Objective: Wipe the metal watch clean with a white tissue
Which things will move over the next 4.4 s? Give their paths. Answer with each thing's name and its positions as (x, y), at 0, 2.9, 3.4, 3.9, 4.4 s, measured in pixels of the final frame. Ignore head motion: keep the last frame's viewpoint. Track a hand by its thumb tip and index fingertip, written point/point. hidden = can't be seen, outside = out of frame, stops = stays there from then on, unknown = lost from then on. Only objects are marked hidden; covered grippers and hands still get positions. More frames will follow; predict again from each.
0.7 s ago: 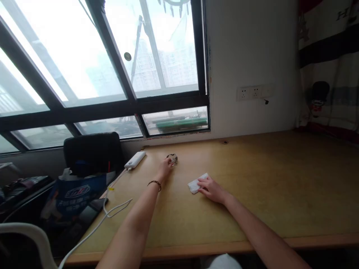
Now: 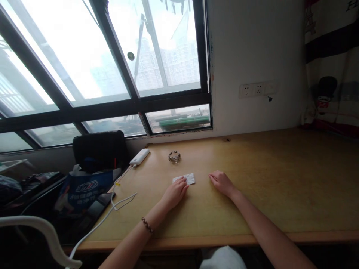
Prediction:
white tissue: (184, 179) (168, 180) (166, 181) (169, 179) (168, 178)

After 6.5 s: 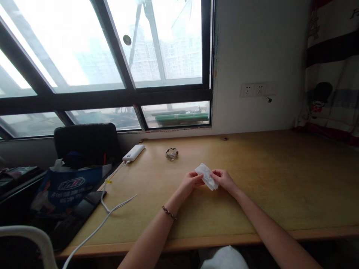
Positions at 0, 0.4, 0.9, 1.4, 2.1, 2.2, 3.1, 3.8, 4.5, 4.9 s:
white tissue: (206, 176) (207, 179) (208, 174) (215, 173) (215, 171) (216, 168) (216, 173) (210, 183) (211, 180) (216, 178)
shiny round faceted watch-like object: (172, 154) (172, 154) (172, 154) (172, 154) (178, 155) (185, 155) hidden (203, 168) (209, 171) (210, 173)
left hand: (203, 175)/(206, 174) (205, 176)/(206, 176) (200, 171)/(201, 172) (188, 167)/(187, 166) (181, 162)/(183, 158) (187, 163)/(191, 160) unknown
right hand: (211, 174)/(209, 174) (208, 179)/(206, 178) (217, 168)/(213, 169) (219, 168)/(218, 167) (221, 164)/(219, 165) (222, 163)/(219, 163) (226, 163)/(214, 167) (212, 173)/(208, 176) (214, 173)/(210, 172) (214, 173)/(213, 170)

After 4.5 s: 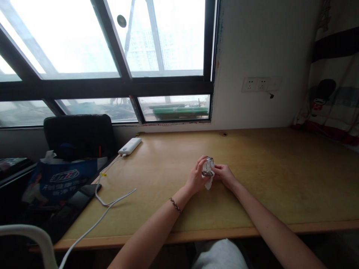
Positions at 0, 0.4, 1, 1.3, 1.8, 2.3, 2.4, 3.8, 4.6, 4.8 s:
white tissue: (209, 176) (215, 174) (216, 173) (216, 176) (218, 175) (217, 175) (217, 174) (214, 178) stops
left hand: (210, 176)/(208, 160) (216, 181)/(208, 159) (210, 173)/(207, 159) (206, 166)/(210, 162) (214, 177)/(209, 159) (209, 169)/(209, 161) (206, 166)/(209, 165) (211, 171)/(212, 167) (212, 173)/(212, 173) (213, 174)/(212, 173)
right hand: (212, 168)/(208, 167) (212, 168)/(211, 165) (212, 166)/(210, 169) (210, 170)/(210, 171) (215, 165)/(216, 169) (213, 167)/(214, 170) (214, 165)/(215, 169) (212, 170)/(211, 172) stops

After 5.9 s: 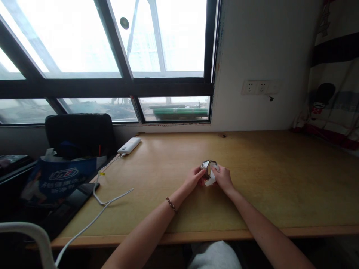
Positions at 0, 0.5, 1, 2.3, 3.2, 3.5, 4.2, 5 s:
white tissue: (212, 176) (212, 178) (211, 181) (211, 183) (205, 174) (201, 173) (192, 166) (207, 176)
shiny round faceted watch-like object: (209, 170) (208, 169) (203, 178) (206, 180) (209, 168) (205, 168) (206, 169) (209, 167)
left hand: (206, 170)/(208, 173) (209, 174)/(208, 166) (198, 163)/(208, 174) (203, 167)/(208, 179) (208, 173)/(208, 169) (204, 172)/(205, 173) (194, 163)/(194, 167) (207, 179)/(212, 172)
right hand: (212, 167)/(213, 174) (208, 172)/(210, 179) (207, 172)/(210, 176) (207, 173)/(210, 177) (208, 170)/(207, 169) (205, 171)/(209, 169) (209, 167)/(209, 172) (212, 166)/(211, 170)

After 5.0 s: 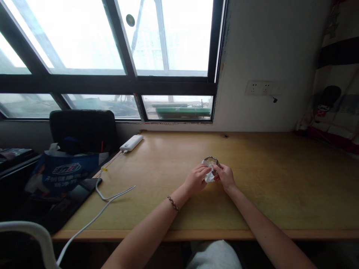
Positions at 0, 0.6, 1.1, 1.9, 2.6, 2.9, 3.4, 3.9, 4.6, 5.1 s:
white tissue: (209, 175) (211, 175) (213, 175) (210, 175) (212, 178) (210, 175) (208, 170) (200, 170) stops
shiny round faceted watch-like object: (211, 166) (210, 166) (208, 166) (210, 163) (207, 167) (206, 168) (210, 165) (216, 161) (204, 162) (214, 158)
left hand: (210, 178)/(214, 171) (216, 180)/(214, 176) (216, 181)/(212, 166) (209, 178)/(213, 171) (210, 178)/(210, 173) (213, 181)/(212, 167) (209, 179)/(214, 174) (196, 161)/(197, 168) (204, 169)/(199, 163) (201, 166)/(199, 165)
right hand: (214, 165)/(213, 169) (212, 167)/(214, 170) (213, 167)/(212, 168) (218, 163)/(212, 163) (213, 166)/(212, 167) (212, 167)/(213, 171) (218, 164)/(214, 166) (224, 162)/(216, 164) (213, 165)/(210, 163) (221, 161)/(220, 160)

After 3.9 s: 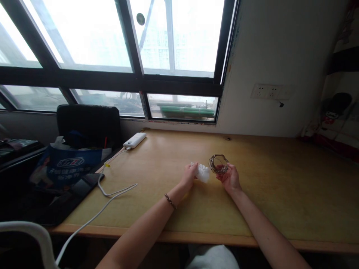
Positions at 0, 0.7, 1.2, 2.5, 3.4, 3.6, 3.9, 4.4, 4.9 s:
white tissue: (203, 172) (201, 169) (200, 171) (204, 168) (209, 175) (215, 179) (220, 182) (222, 183) (208, 172)
shiny round faceted watch-like object: (219, 164) (207, 163) (217, 160) (218, 173) (221, 170) (224, 168) (225, 168) (219, 171) (217, 174)
left hand: (198, 162)/(200, 169) (206, 170)/(202, 164) (204, 168)/(201, 166) (207, 169)/(209, 176) (211, 177)/(217, 172) (214, 185)/(219, 169) (217, 189)/(224, 173) (219, 191)/(228, 176) (211, 174)/(215, 170)
right hand: (227, 164)/(219, 166) (216, 168)/(213, 165) (225, 164)/(223, 163) (226, 165)/(228, 173) (229, 166)/(229, 168) (231, 167)/(229, 164) (232, 167)/(230, 165) (224, 167)/(223, 168) (223, 168)/(221, 167)

